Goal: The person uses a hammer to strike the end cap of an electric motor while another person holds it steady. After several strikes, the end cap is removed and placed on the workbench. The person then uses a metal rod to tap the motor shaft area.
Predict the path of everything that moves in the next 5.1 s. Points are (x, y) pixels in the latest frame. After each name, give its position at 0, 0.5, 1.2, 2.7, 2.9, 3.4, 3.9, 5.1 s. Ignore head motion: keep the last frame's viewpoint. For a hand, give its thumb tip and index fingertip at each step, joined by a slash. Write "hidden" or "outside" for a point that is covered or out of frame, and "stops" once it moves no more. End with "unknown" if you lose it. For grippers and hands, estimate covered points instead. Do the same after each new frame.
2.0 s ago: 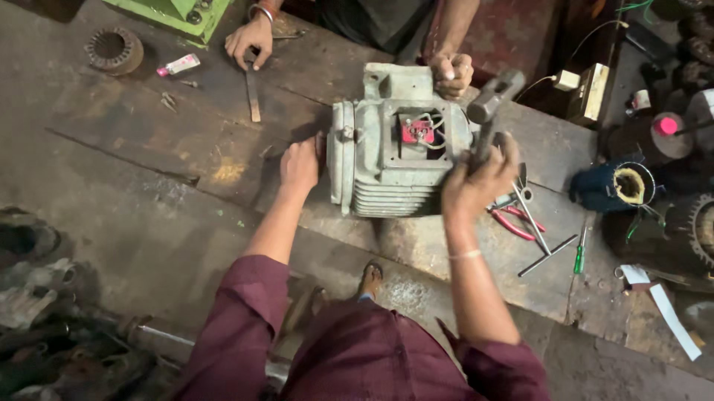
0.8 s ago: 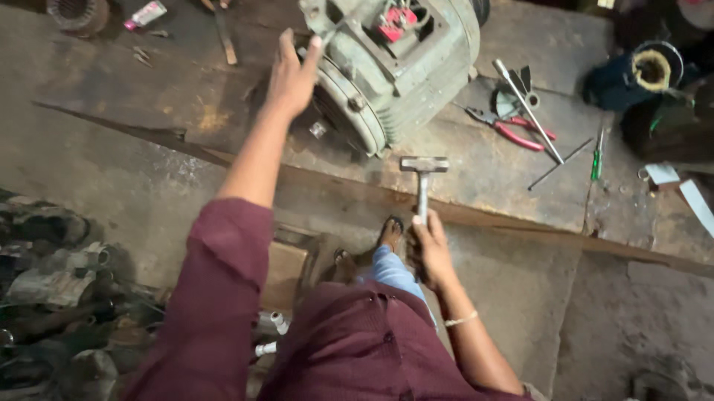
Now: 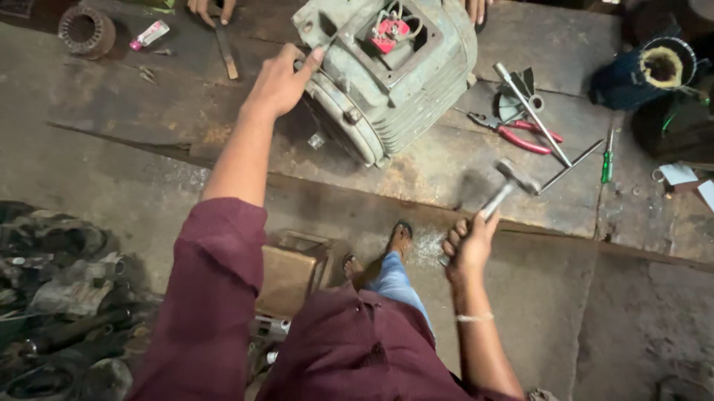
steel hammer: (499, 198) (477, 203) (412, 206) (442, 198) (455, 214) (412, 207) (458, 211) (399, 200)
right hand: (470, 209)/(468, 203) (465, 205)/(463, 202) (415, 231)/(410, 226) (445, 218)/(436, 221) (459, 212)/(449, 207) (415, 214)/(407, 220) (448, 211)/(435, 210) (392, 223)/(390, 221)

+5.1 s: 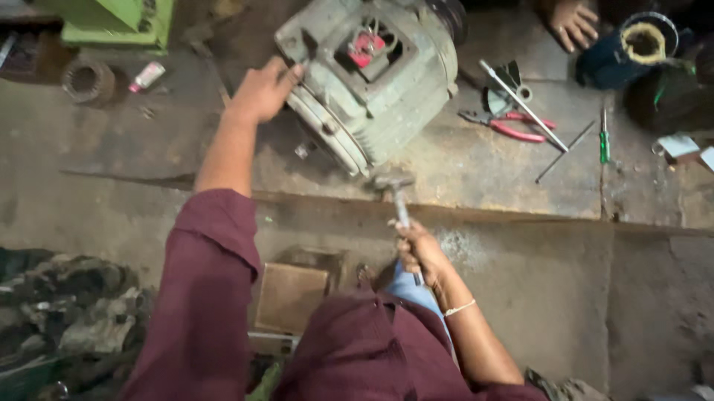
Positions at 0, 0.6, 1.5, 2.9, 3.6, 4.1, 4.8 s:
steel hammer: (399, 207) (438, 205) (385, 217) (390, 213) (497, 206) (429, 149) outside
round grey motor end cap: (322, 129) (322, 132) (322, 131) (319, 131) (331, 136) (317, 145) (324, 145)
left hand: (301, 70)/(286, 71) (300, 68)/(287, 70) (302, 70)/(288, 73) (302, 68)/(288, 73) (318, 95)/(290, 79) (336, 147)/(277, 111) (350, 162)/(297, 142)
right hand: (395, 231)/(392, 229) (434, 228)/(430, 221) (386, 244)/(381, 237) (399, 228)/(398, 227) (483, 236)/(483, 228) (446, 188)/(435, 161) (432, 28)/outside

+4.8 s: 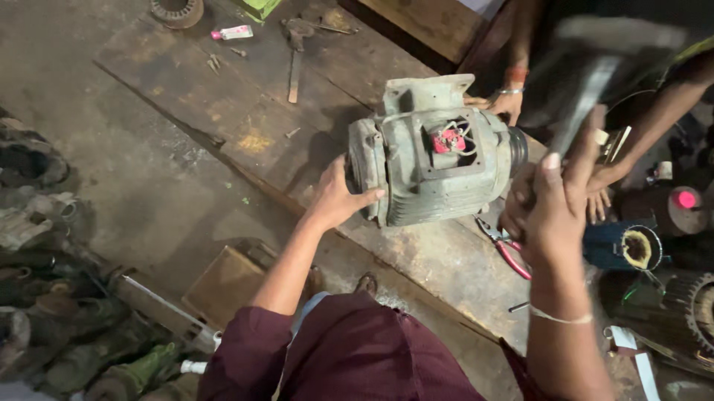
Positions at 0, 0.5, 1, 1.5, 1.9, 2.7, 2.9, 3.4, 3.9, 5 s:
steel hammer: (582, 106) (608, 101) (369, 171) (408, 140) (495, 140) (616, 98) (413, 150) (419, 143) (421, 145) (496, 252)
round grey motor end cap: (367, 169) (364, 158) (366, 154) (363, 155) (363, 161) (361, 156) (361, 158) (358, 155) (361, 157) (369, 155)
left hand: (381, 197)/(344, 151) (391, 202)/(335, 156) (389, 200)/(333, 157) (391, 202)/(330, 159) (389, 204)/(330, 159) (386, 201)/(329, 155) (386, 201)/(330, 156) (385, 202)/(331, 157) (383, 201)/(330, 158) (378, 96)/(371, 70)
right hand: (547, 159)/(590, 115) (548, 155)/(594, 134) (397, 208)/(392, 175) (412, 188)/(423, 148) (452, 174)/(484, 137) (533, 162)/(578, 124) (418, 194)/(424, 159) (428, 196)/(433, 157) (426, 196)/(429, 158) (474, 271)/(475, 262)

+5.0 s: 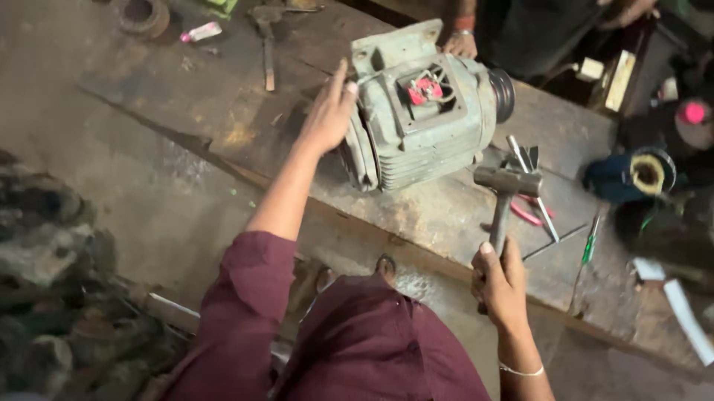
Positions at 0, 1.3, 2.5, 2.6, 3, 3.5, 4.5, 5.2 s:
steel hammer: (501, 214) (411, 186) (549, 198) (576, 219) (562, 203) (553, 211) (454, 236) (372, 218)
round grey motor end cap: (356, 145) (360, 123) (355, 131) (359, 123) (356, 130) (357, 125) (359, 132) (366, 121)
left hand: (351, 83)/(339, 59) (351, 68)/(350, 68) (347, 64)/(347, 62) (345, 66)/(346, 64) (345, 68)/(347, 65) (347, 65)/(348, 62) (370, 82)/(352, 43) (374, 94)/(360, 66)
right hand: (483, 238)/(482, 229) (409, 207)/(417, 197) (515, 218)/(500, 220) (512, 221)/(493, 219) (503, 224)/(488, 226) (482, 218)/(471, 214) (445, 255)/(438, 254) (371, 240)/(367, 238)

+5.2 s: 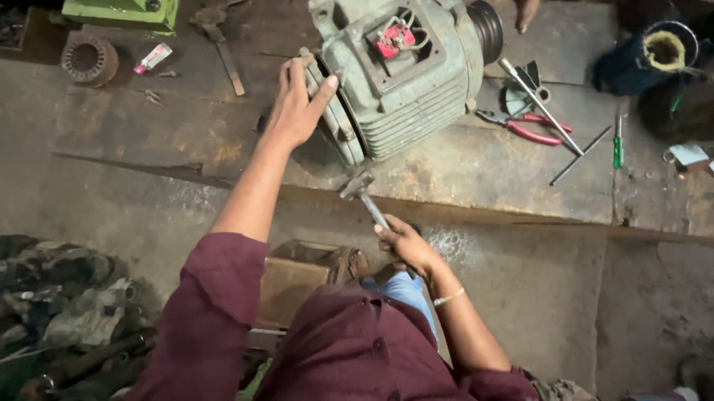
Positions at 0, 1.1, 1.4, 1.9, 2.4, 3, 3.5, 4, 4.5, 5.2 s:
steel hammer: (373, 208) (391, 206) (462, 224) (451, 224) (475, 231) (377, 216) (399, 219) (450, 222) (440, 186) (518, 169)
left hand: (330, 85)/(308, 60) (315, 71)/(304, 67) (318, 72)/(306, 66) (315, 72)/(304, 63) (316, 75)/(306, 64) (313, 73)/(304, 60) (312, 73)/(303, 63) (313, 75)/(303, 61) (314, 79)/(306, 56) (307, 79)/(309, 59)
right hand: (377, 230)/(374, 229) (403, 229)/(391, 224) (450, 217)/(440, 219) (442, 222)/(438, 217) (455, 223)/(444, 225) (376, 231)/(373, 232) (401, 224)/(396, 225) (432, 215)/(428, 224) (440, 225)/(433, 219) (468, 177)/(453, 176)

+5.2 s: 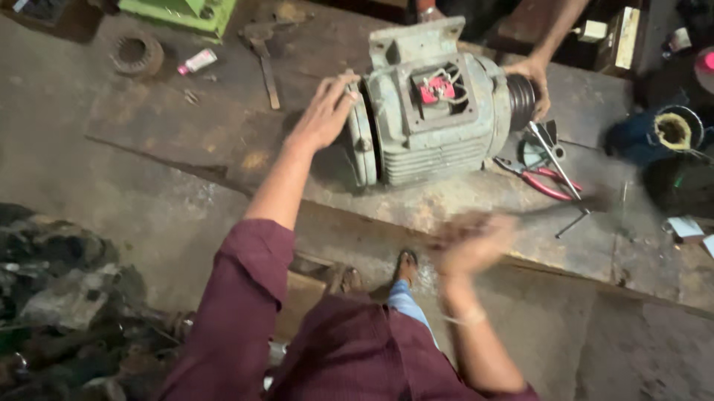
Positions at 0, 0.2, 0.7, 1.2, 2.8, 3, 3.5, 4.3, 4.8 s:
steel hammer: (541, 214) (427, 180) (448, 176) (432, 196) (420, 111) (472, 75) (509, 58) (384, 107) (382, 107)
left hand: (350, 98)/(354, 81) (348, 99)/(353, 83) (349, 104)/(354, 88) (350, 113)/(352, 91) (380, 174)/(319, 130) (378, 175)/(319, 132) (377, 172)/(321, 129) (373, 172)/(319, 129) (371, 173)/(317, 129)
right hand: (493, 214)/(478, 211) (432, 211)/(424, 215) (447, 219)/(443, 230) (435, 229)/(429, 233) (448, 126)/(429, 140) (477, 128)/(466, 143) (508, 116)/(493, 132) (410, 131)/(402, 150) (412, 111)/(403, 140)

